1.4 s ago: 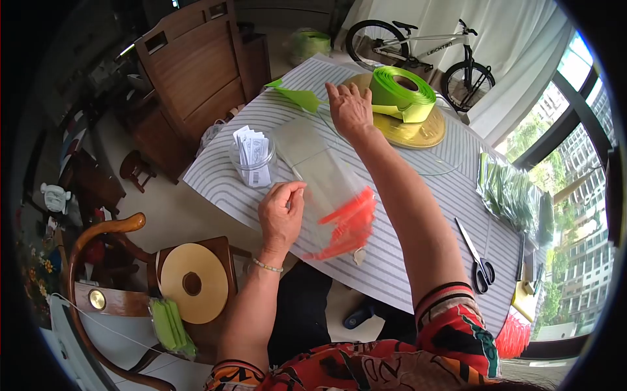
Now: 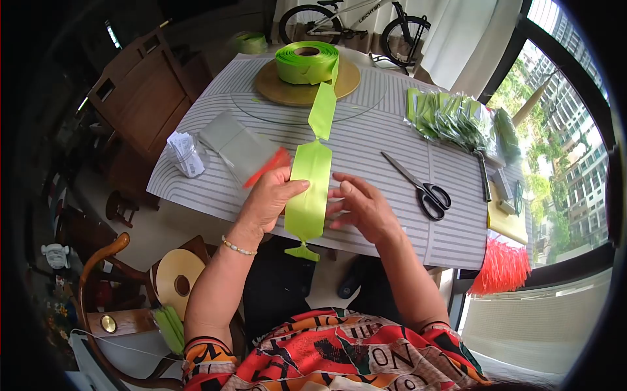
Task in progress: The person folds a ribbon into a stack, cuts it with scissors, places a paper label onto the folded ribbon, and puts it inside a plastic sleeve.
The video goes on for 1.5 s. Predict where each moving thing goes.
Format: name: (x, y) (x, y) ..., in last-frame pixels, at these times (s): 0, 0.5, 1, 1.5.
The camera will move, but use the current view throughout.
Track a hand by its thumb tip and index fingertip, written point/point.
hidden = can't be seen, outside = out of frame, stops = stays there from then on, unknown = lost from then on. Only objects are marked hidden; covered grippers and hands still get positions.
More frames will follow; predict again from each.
lime green ribbon strip: (310, 186) (320, 194) (265, 227) (308, 250)
left hand: (308, 181)/(315, 180) (327, 183)/(339, 186) (233, 326)/(251, 325) (235, 317)/(246, 314)
right hand: (342, 181)/(335, 176) (325, 223)/(327, 225) (303, 247)/(279, 241) (310, 260)/(302, 262)

